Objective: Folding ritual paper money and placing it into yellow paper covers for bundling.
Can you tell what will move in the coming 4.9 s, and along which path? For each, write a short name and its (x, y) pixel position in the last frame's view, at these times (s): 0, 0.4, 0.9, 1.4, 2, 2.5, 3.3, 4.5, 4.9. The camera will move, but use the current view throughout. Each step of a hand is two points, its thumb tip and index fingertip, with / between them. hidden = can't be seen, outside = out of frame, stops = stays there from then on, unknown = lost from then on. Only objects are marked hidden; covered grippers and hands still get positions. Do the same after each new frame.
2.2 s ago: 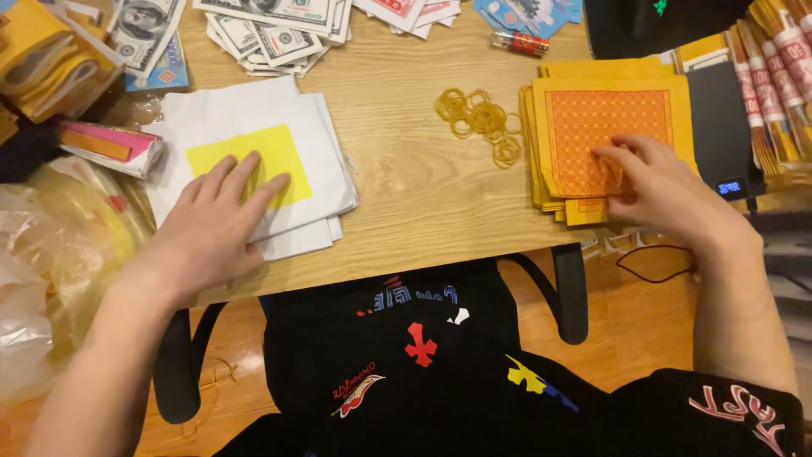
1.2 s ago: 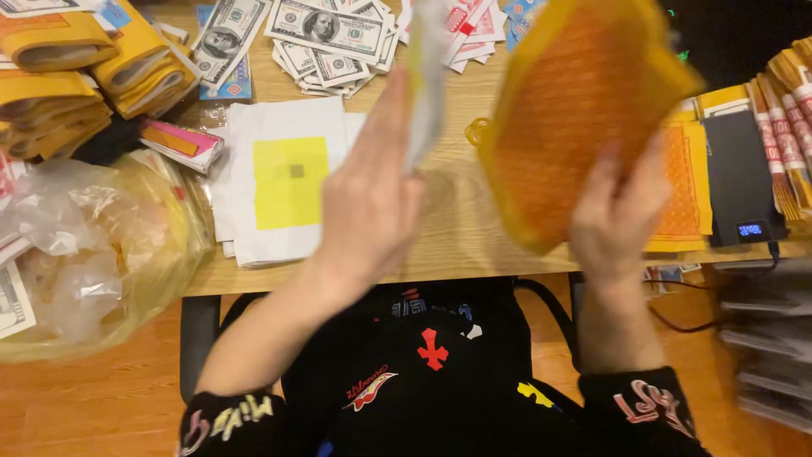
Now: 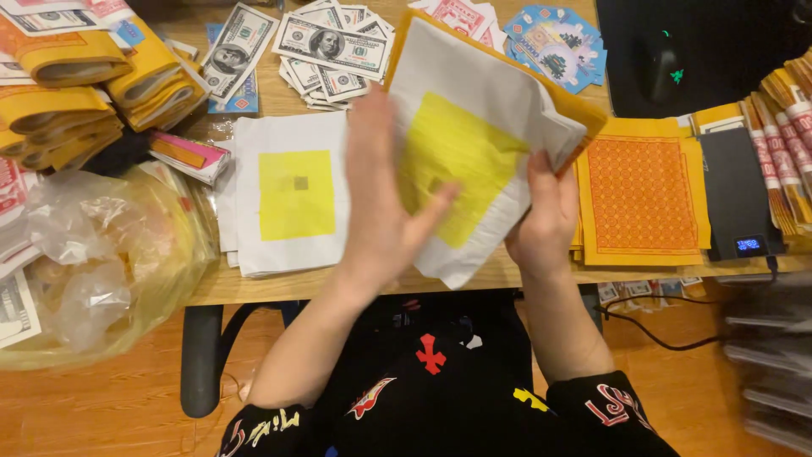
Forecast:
white paper sheets with yellow square: (463, 165) (441, 169) (488, 174) (537, 203) (605, 244) (609, 132) (650, 144) hidden hidden
yellow cover with orange pattern: (558, 108) (441, 58) (489, 98) (499, 232) (543, 238) (638, 143) (669, 160) (530, 141) (507, 158)
left hand: (457, 183)/(386, 102) (417, 164)/(405, 178) (388, 220)/(395, 206) (392, 238)/(413, 241) (501, 241)/(522, 212) (447, 68)/(444, 84) (529, 70)/(545, 54) (486, 140)/(493, 127) (323, 88)/(355, 39)
right hand: (539, 158)/(539, 124) (539, 156)/(533, 110) (563, 152)/(568, 117) (587, 190)/(561, 216) (549, 212)/(525, 224) (651, 128)/(630, 108) (688, 142)/(681, 115) (516, 127)/(531, 105) (504, 144)/(493, 122)

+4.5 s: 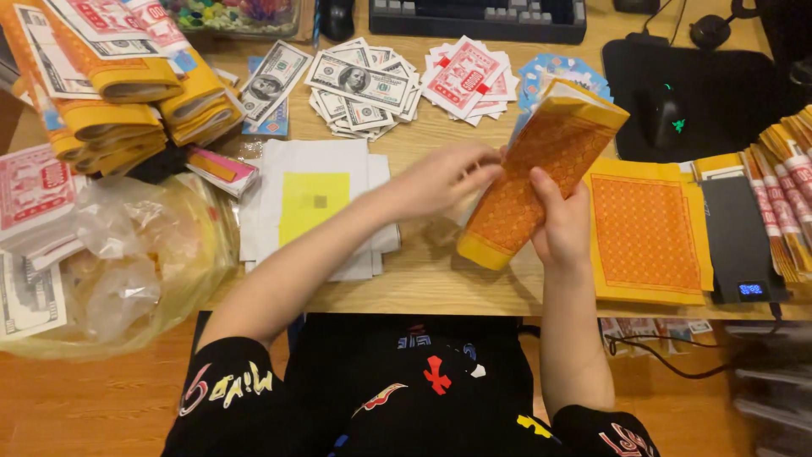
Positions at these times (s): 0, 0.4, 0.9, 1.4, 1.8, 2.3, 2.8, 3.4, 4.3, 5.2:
yellow cover with orange pattern: (539, 175) (517, 189) (515, 153) (528, 172) (479, 207) (454, 233) (451, 262) (399, 221) (421, 223) (414, 223)
blue ritual banknote: hidden hidden hidden hidden hidden hidden (447, 284) (418, 238) (419, 220) (410, 217)
imitation hundred-dollar bill: (357, 80) (366, 85) (488, 109) (500, 176) (463, 236) (460, 259) hidden hidden hidden hidden
red and white ritual banknote: (463, 76) (463, 76) (463, 76) (463, 76) (463, 76) (463, 76) (463, 76) (463, 76) (461, 75) (464, 34)
left hand: (498, 171)/(506, 160) (351, 117)/(383, 76) (472, 141)/(480, 121) (498, 213)/(504, 170) (452, 193)/(454, 169) (446, 226)/(460, 207) (439, 259)/(440, 235) (389, 198)/(383, 190) (410, 203)/(410, 187) (404, 200)/(404, 186)
right hand: (526, 161)/(541, 143) (515, 176)/(506, 155) (519, 142)/(531, 127) (504, 184)/(512, 160) (477, 205)/(507, 168) (466, 218)/(470, 183) (470, 249)/(452, 213) (435, 276)/(431, 242) (495, 100)/(474, 61) (495, 52)/(480, 47)

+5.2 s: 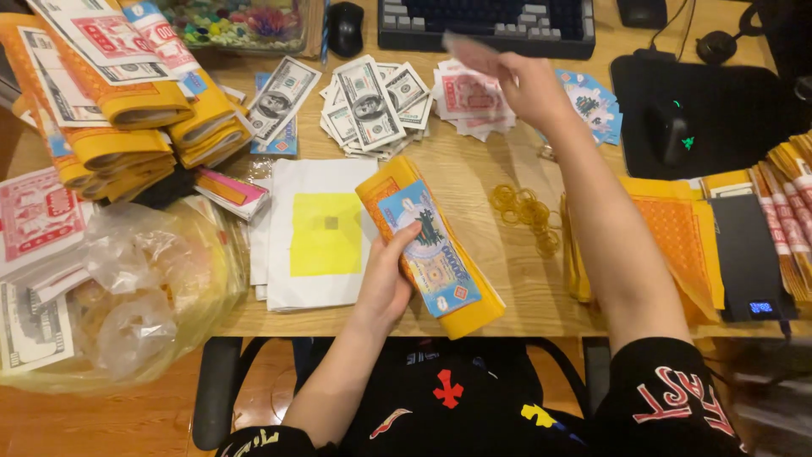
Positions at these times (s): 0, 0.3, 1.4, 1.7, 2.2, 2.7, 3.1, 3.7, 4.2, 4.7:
yellow cover with orange pattern: (429, 248) (432, 206) (441, 237) (454, 238) (482, 252) (461, 233) (462, 237) (470, 243) (478, 260) (460, 255)
blue ritual banknote: (429, 248) (432, 216) (449, 247) (462, 221) (490, 237) (465, 244) (466, 244) (473, 249) (476, 264) (458, 263)
red and white ritual banknote: (476, 55) (503, 154) (486, 272) (472, 259) (490, 270) (472, 243) (472, 244) (479, 250) (482, 266) (465, 266)
yellow rubber band: hidden hidden hidden hidden hidden hidden hidden (519, 226) (519, 244) (519, 265)
left hand: (419, 226)/(417, 209) (417, 192)/(420, 175) (458, 229)/(447, 210) (463, 236)/(450, 194) (475, 247)/(470, 230) (452, 238)/(452, 234) (456, 238)/(453, 222) (461, 241)/(471, 220) (465, 251)/(478, 230) (443, 251)/(457, 228)
right hand: (507, 73)/(491, 67) (493, 187)/(491, 165) (479, 268)/(483, 239) (480, 256)/(470, 229) (489, 248)/(493, 236) (526, 210)/(534, 196) (528, 212)/(529, 209) (520, 227)/(515, 225) (512, 247)/(504, 251) (526, 268)/(508, 241)

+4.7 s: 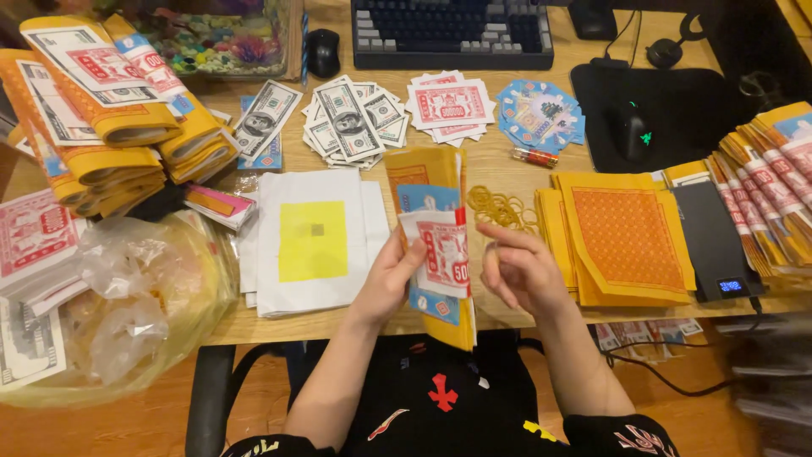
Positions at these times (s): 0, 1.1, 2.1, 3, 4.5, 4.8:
yellow cover with orange pattern: (434, 244) (431, 203) (462, 186) (92, 146) (101, 113) (101, 113)
blue ritual banknote: (433, 251) (431, 207) (460, 195) (82, 149) hidden hidden
red and white ritual banknote: (439, 253) (461, 229) (457, 201) (52, 104) (93, 85) (93, 85)
yellow rubber band: (490, 249) (461, 236) hidden hidden hidden hidden
left hand: (417, 240)/(429, 219) (465, 249)/(457, 247) (417, 210)/(409, 165) (114, 129)/(129, 114) (310, 238)/(257, 198) (283, 232)/(288, 236)
right hand: (497, 252)/(477, 227) (459, 223)/(461, 197) (462, 184)/(466, 176) (532, 180)/(520, 179) (632, 226)/(661, 219) (662, 223)/(661, 223)

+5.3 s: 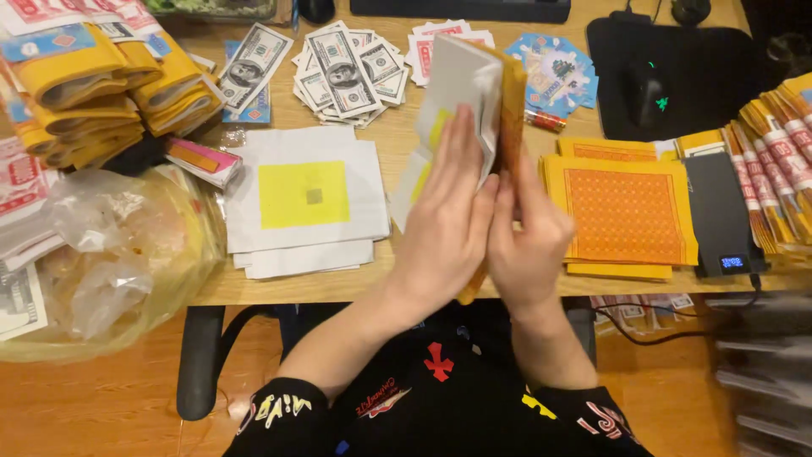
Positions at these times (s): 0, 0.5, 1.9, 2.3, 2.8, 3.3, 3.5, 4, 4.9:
white paper sheets with yellow square: (444, 140) (436, 138) (455, 226) (472, 208) (520, 193) (573, 176) (586, 233) (560, 190) (485, 95)
yellow cover with orange pattern: (507, 140) (498, 136) (486, 178) (497, 165) (499, 237) (504, 232) (524, 226) (568, 190) (515, 122)
left hand: (490, 183)/(473, 118) (479, 191)/(466, 123) (405, 203)/(409, 163) (407, 195)/(421, 184) (373, 246)/(425, 215) (482, 244)/(506, 216) (484, 208)/(499, 205) (362, 84)/(343, 69) (487, 152)/(478, 117)
right hand: (510, 182)/(518, 140) (487, 200)/(500, 156) (528, 206)/(512, 199) (547, 199)/(556, 153) (610, 212)/(562, 233) (582, 221)/(501, 165) (579, 212)/(547, 202) (583, 151)/(558, 140) (525, 115)/(522, 105)

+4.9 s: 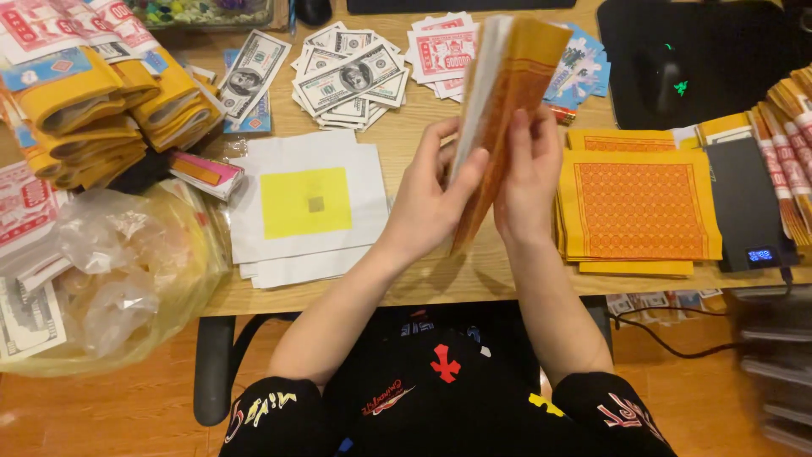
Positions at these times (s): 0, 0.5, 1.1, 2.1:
white paper sheets with yellow square: (480, 95) (382, 153) (406, 155) (391, 140)
yellow cover with orange pattern: (507, 127) (418, 201) (436, 211) (422, 203)
blue ritual banknote: (577, 66) (557, 64) (553, 64) (422, 183)
left hand: (482, 158)/(472, 120) (412, 197)/(413, 180) (428, 205)/(433, 189) (408, 176)/(421, 165)
right hand: (522, 115)/(519, 104) (581, 73)/(580, 62) (573, 79)/(567, 78) (456, 208)/(430, 200)

